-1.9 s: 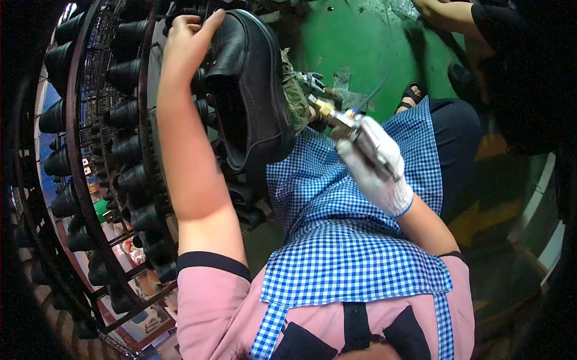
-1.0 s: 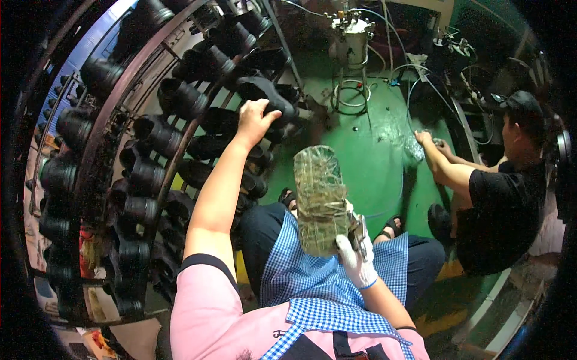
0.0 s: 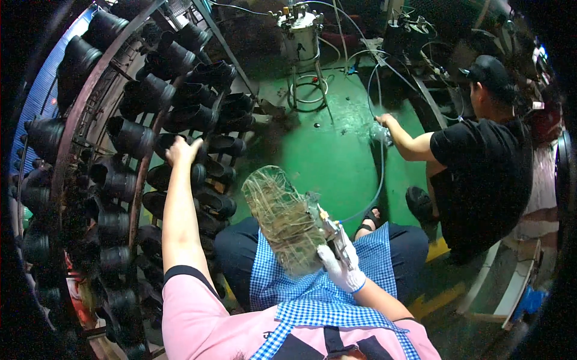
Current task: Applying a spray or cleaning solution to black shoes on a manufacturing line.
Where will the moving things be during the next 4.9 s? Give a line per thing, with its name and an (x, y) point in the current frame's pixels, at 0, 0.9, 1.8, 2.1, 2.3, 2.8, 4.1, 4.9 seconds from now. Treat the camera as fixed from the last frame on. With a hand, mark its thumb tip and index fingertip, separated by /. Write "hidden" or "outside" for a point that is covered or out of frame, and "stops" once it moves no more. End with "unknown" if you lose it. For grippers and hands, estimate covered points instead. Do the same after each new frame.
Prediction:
metal spray gun: (335, 238) (322, 228) (337, 269) (337, 273) (342, 278) (357, 262) (320, 249) (336, 273)
black leather shoe: (175, 146) (278, 217) (282, 221) (285, 221) (294, 227) (332, 228) (261, 208) (273, 230)
tape-wrapped swivel shoe stand: (284, 220) (284, 220) (285, 216) (284, 215) (287, 213) (290, 193) hidden (273, 183)
left hand: (193, 135)/(179, 138) (281, 281)/(274, 276) (263, 283)/(292, 279) (268, 281)/(292, 276) (279, 278)/(301, 270) (306, 242)/(330, 220) (214, 244)/(200, 221) (260, 288)/(273, 276)
right hand: (318, 250)/(324, 222) (315, 234)/(315, 222) (323, 279)/(325, 272) (322, 283)/(327, 277) (326, 287)/(333, 281) (342, 268)/(347, 262) (307, 251)/(314, 244) (323, 280)/(329, 274)

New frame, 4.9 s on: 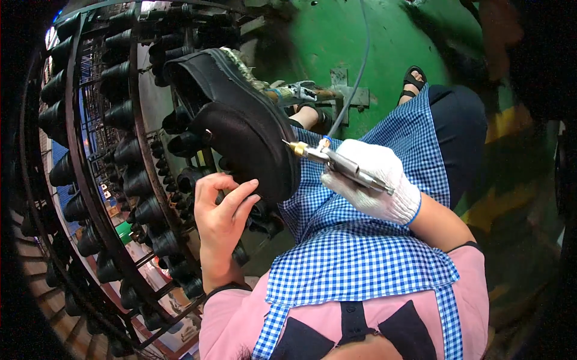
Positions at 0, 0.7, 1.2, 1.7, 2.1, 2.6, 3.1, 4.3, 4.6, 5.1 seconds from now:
metal spray gun: (343, 166) (386, 162) (363, 73) (302, 70) (290, 120) (298, 148) (313, 179) (376, 106) (351, 110) (327, 105)
black leather shoe: (239, 124) (247, 108) (267, 58) (230, 98) (226, 105) (229, 106) (233, 106) (237, 115) (219, 117) (222, 124)
tape-wrapped swivel shoe stand: (245, 72) hidden hidden hidden hidden hidden (268, 103) (252, 100) (246, 99) (246, 99)
left hand: (252, 199)/(252, 182) (291, 151)/(305, 101) (283, 53)/(267, 21) (243, 23)/(211, 28) (219, 27)/(192, 40) (215, 24)/(189, 40) (215, 25)/(187, 38) (221, 119)/(212, 117) (192, 116)/(195, 114) (194, 122)/(201, 119)
right hand: (323, 179)/(333, 169) (358, 172)/(368, 163) (338, 86)/(345, 72) (283, 78)/(291, 72) (271, 130)/(276, 118) (283, 156)/(287, 147) (299, 189)/(306, 178) (360, 113)/(361, 106) (341, 119)/(343, 109) (320, 117)/(320, 99)

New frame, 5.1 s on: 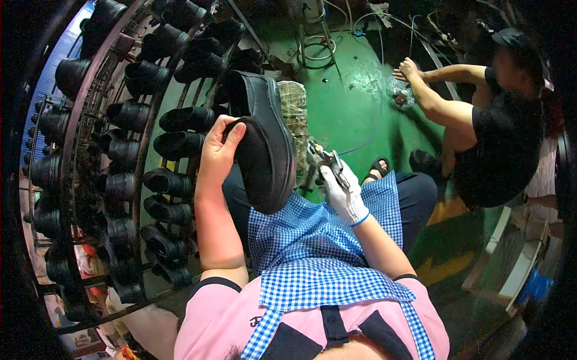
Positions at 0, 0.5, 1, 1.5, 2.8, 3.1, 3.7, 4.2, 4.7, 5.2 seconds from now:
metal spray gun: (328, 162) (331, 169) (334, 168) (323, 172) (331, 168) (333, 167) (348, 172) (341, 163) (340, 165) (345, 167)
black leather shoe: (261, 139) (266, 148) (252, 168) (207, 136) (236, 130) (241, 127) (217, 89) (166, 109) (184, 122) (190, 119)
left hand: (241, 125)/(244, 127) (245, 134)/(245, 133) (209, 162)/(214, 151) (180, 158)/(190, 152) (213, 139)/(221, 133) (216, 138)/(226, 132) (206, 95)/(214, 87) (168, 89)/(172, 83) (199, 114)/(182, 108) (203, 107)/(194, 106)
right hand: (322, 169)/(323, 157) (319, 174)/(320, 162) (315, 167)/(318, 148) (307, 177)/(312, 151) (312, 174)/(319, 145) (315, 174)/(323, 144) (328, 173)/(334, 149) (330, 171)/(334, 147) (325, 169)/(330, 149) (334, 172)/(335, 158)

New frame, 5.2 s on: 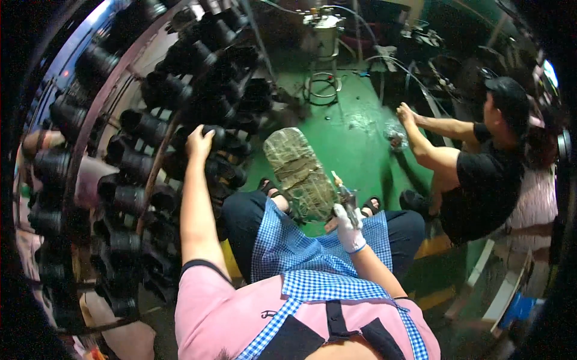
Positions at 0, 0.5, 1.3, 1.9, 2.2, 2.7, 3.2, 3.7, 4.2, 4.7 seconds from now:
metal spray gun: (347, 202) (336, 203) (336, 203) (321, 212) (322, 210) (320, 212) (322, 211) (315, 206) (327, 207) (335, 201)
black leather shoe: (204, 139) (201, 135) (215, 112) stops
black leather shoe: (182, 166) (182, 166) (198, 149) (254, 174) (263, 169) (271, 167) (276, 165) (274, 166) (281, 162) (285, 166)
tape-wrapped swivel shoe stand: (300, 175) (300, 175) (300, 175) (300, 175) (300, 175) (300, 175) (300, 175) (300, 175) (300, 175) (318, 182)
left hand: (216, 130)/(207, 126) (211, 127)/(201, 120) (198, 136)/(183, 131) (266, 239)/(256, 227) (277, 240)/(263, 234) (277, 239)/(268, 231) (281, 235)/(275, 225) (278, 232)/(277, 224) (287, 229)/(286, 221) (287, 227)/(296, 216)
right hand: (338, 207)/(339, 194) (323, 209)/(325, 186) (322, 210)/(326, 183) (305, 217)/(310, 196) (308, 217)/(314, 190) (304, 218)/(311, 192) (306, 217)/(314, 191) (301, 220)/(311, 192) (313, 212)/(320, 189) (328, 200)/(329, 193)

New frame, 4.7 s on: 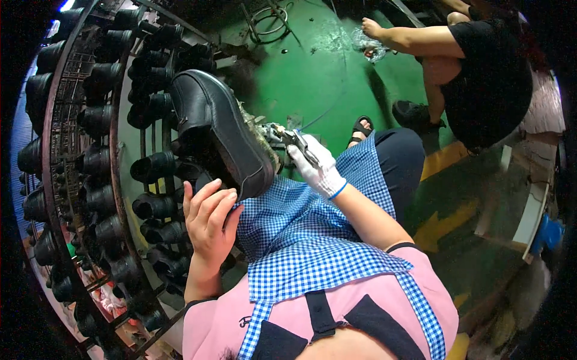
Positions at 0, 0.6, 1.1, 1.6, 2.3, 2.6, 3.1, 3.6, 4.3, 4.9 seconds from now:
metal spray gun: (298, 147) (318, 175) (312, 181) (317, 190) (321, 142) (291, 118) (276, 169) (310, 199) (354, 199) (338, 137)
black leather shoe: (221, 133) (219, 130) (222, 135) (228, 132) (257, 114) (226, 136) (216, 148) (221, 154) (233, 160) (242, 127)
tape-wrapped swivel shoe stand: (260, 137) (255, 136) (255, 129) (258, 123) (248, 119) (245, 118) (240, 116) (242, 125) (245, 121) hidden
left hand: (238, 205)/(233, 195) (233, 206)/(246, 195) (233, 200)/(249, 189) (239, 190)/(255, 176) (256, 120)/(258, 90) (234, 81)/(217, 65) (209, 75)/(186, 73) (178, 92)/(186, 80) (196, 153)/(176, 118) (212, 170)/(175, 152)
right hand: (288, 150)/(289, 140) (302, 181)/(301, 179) (295, 193)/(295, 184) (296, 201)/(306, 192) (299, 149)/(307, 144) (271, 126)/(281, 124) (260, 178)/(266, 168) (297, 209)/(304, 201) (336, 210)/(341, 200) (318, 142)/(322, 135)

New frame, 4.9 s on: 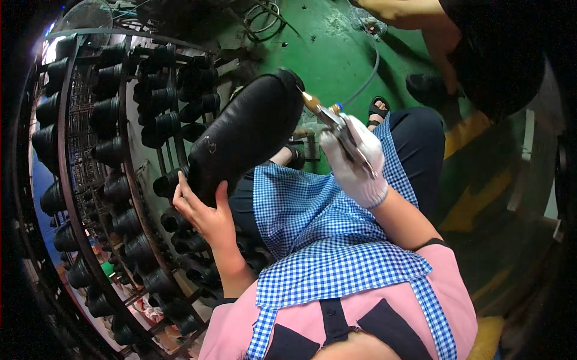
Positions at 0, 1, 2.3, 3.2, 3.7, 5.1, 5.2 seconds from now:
metal spray gun: (341, 130) (295, 200) (301, 151) (286, 154) (287, 151) (325, 171) (322, 169)
black leather shoe: (245, 133) (220, 138) (167, 158) (155, 165) stops
black leather shoe: (169, 184) (169, 184) (169, 184) (166, 187) (183, 188) (208, 155) (210, 155)
left hand: (222, 181)/(183, 170) (242, 203)/(227, 201) (196, 161)/(184, 165) (176, 174)/(168, 178) (198, 220)/(187, 214) (244, 214)/(252, 202) (244, 213)/(253, 201)
right hand: (319, 139)/(323, 131) (287, 208)/(293, 202) (284, 162)/(278, 129) (272, 174)/(272, 140) (272, 165)/(269, 133) (312, 181)/(300, 170) (310, 181)/(298, 169)

